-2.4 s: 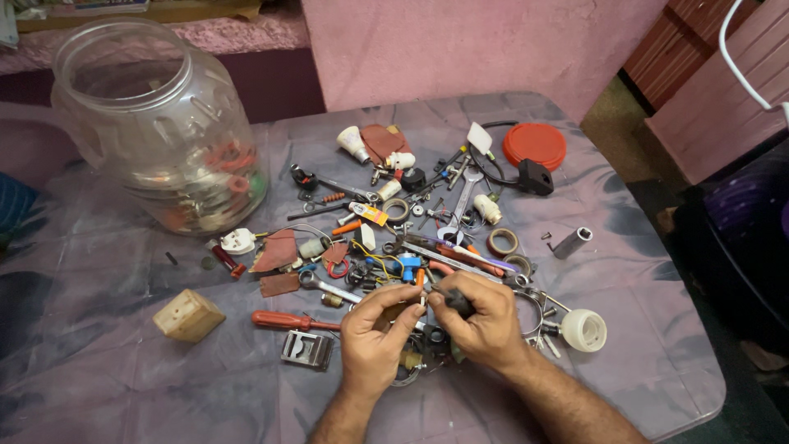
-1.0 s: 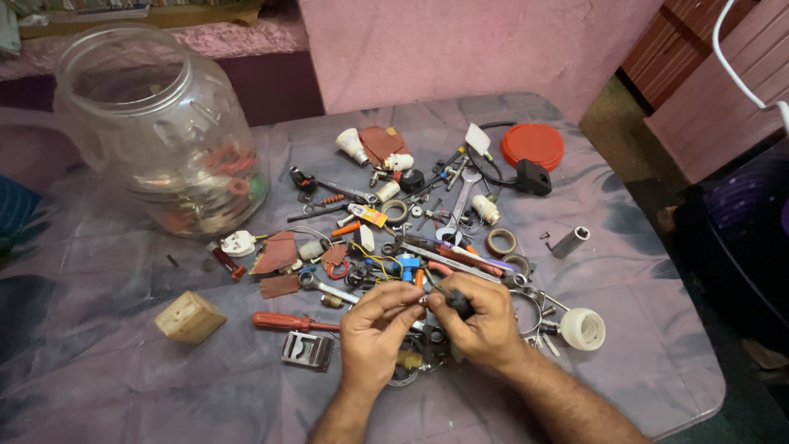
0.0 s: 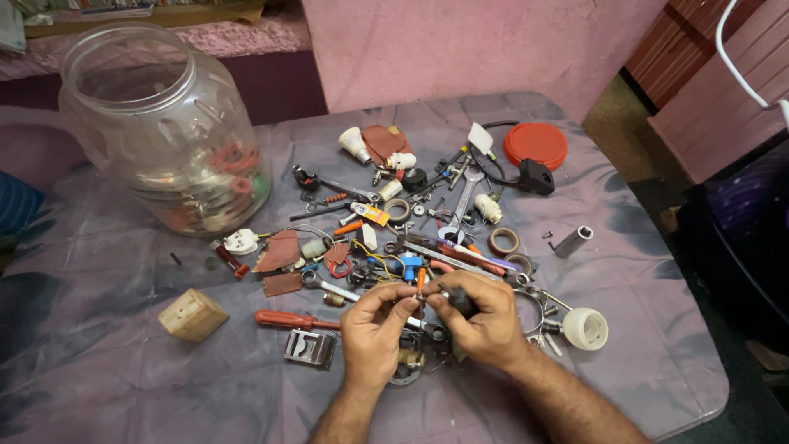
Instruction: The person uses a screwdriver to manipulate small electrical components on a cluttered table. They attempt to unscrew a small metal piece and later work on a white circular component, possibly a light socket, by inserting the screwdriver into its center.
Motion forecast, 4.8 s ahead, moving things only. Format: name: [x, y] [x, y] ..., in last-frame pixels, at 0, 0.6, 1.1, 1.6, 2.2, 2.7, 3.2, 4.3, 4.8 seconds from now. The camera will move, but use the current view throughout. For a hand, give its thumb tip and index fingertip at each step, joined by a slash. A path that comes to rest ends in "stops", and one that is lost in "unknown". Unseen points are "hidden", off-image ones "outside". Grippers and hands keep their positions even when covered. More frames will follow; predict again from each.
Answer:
hinged metal strip with screws: [420, 317] [404, 314] [396, 317] [405, 317] [408, 318] stops
left hand: [414, 301]/[413, 292] [395, 291]/[399, 283] [386, 289]/[390, 281] [391, 292]/[394, 280] stops
right hand: [431, 296]/[430, 288] [444, 295]/[450, 265] [455, 304]/[458, 285] [453, 306]/[457, 286] [446, 313]/[457, 280] [447, 307]/[458, 285] [444, 316]/[463, 283] [448, 300]/[455, 283] [446, 306]/[459, 286]

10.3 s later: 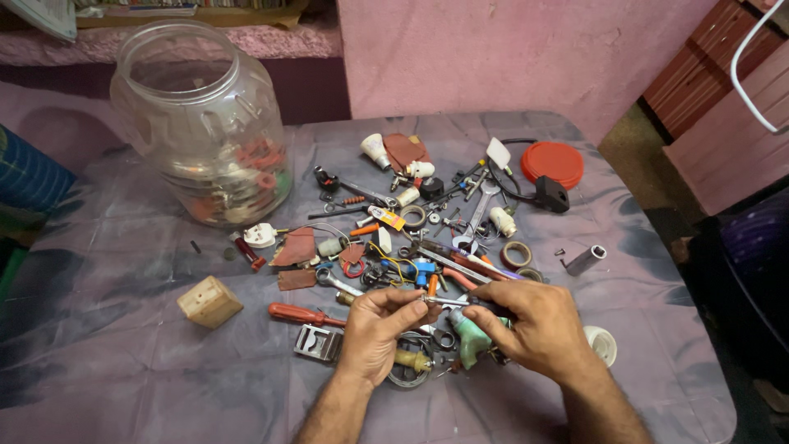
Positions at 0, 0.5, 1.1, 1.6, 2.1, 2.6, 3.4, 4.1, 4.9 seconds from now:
black-handled screwdriver: [476, 305] [476, 306] [477, 308] [477, 309] [476, 312] [477, 308] [485, 319] [487, 308] [452, 304]
hinged metal strip with screws: [429, 323] [428, 325] [427, 327] [426, 325] [426, 325] [428, 324] [435, 334] [416, 313] [403, 282]
left hand: [420, 307]/[421, 296] [419, 306]/[422, 294] [421, 307]/[423, 296] [419, 306]/[419, 298] [414, 303]/[418, 299] [416, 305]/[420, 294] [425, 314]/[429, 306] [402, 292]/[405, 283] [402, 297]/[394, 262]
right hand: [469, 313]/[475, 294] [463, 322]/[474, 293] [464, 323]/[478, 297] [464, 323]/[479, 298] [462, 323]/[474, 299] [463, 322]/[474, 293] [474, 332]/[479, 307] [461, 320]/[476, 294] [430, 322]/[431, 309]

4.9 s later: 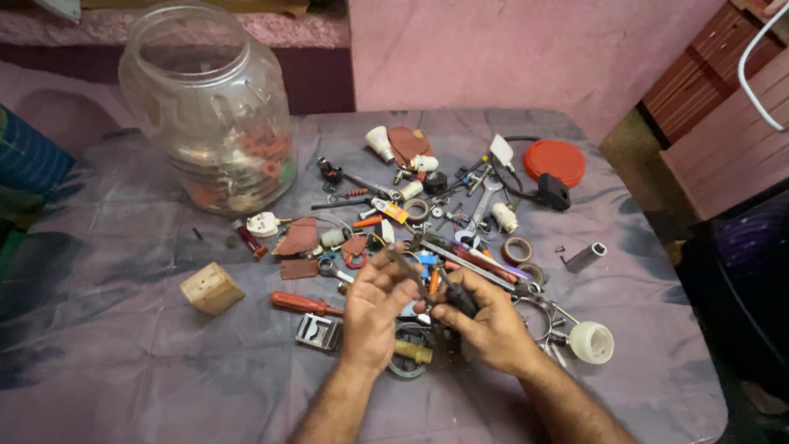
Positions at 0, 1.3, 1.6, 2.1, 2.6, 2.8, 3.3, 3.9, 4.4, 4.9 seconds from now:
black-handled screwdriver: [457, 294] [479, 287] [462, 300] [460, 300] [472, 297] [474, 302] [462, 301] [461, 295] [472, 286] [478, 281]
hinged metal strip with screws: [409, 271] [394, 289] [395, 292] [394, 293] [389, 293] [387, 294] [396, 302] [416, 320] [443, 301] [441, 295]
left hand: [409, 285]/[401, 252] [420, 283]/[430, 281] [423, 285]/[433, 286] [421, 285]/[430, 282] [416, 283]/[426, 278] [416, 282]/[424, 278] [426, 289]/[431, 283] [435, 297]/[430, 282] [434, 318]/[437, 298] [432, 294]/[441, 286]
right hand: [435, 311]/[436, 299] [447, 301]/[463, 282] [455, 305]/[450, 281] [451, 301]/[445, 279] [457, 291]/[450, 272] [462, 296]/[452, 274] [441, 297]/[452, 279] [442, 298]/[439, 295] [459, 297]/[448, 275] [458, 288]/[450, 284]

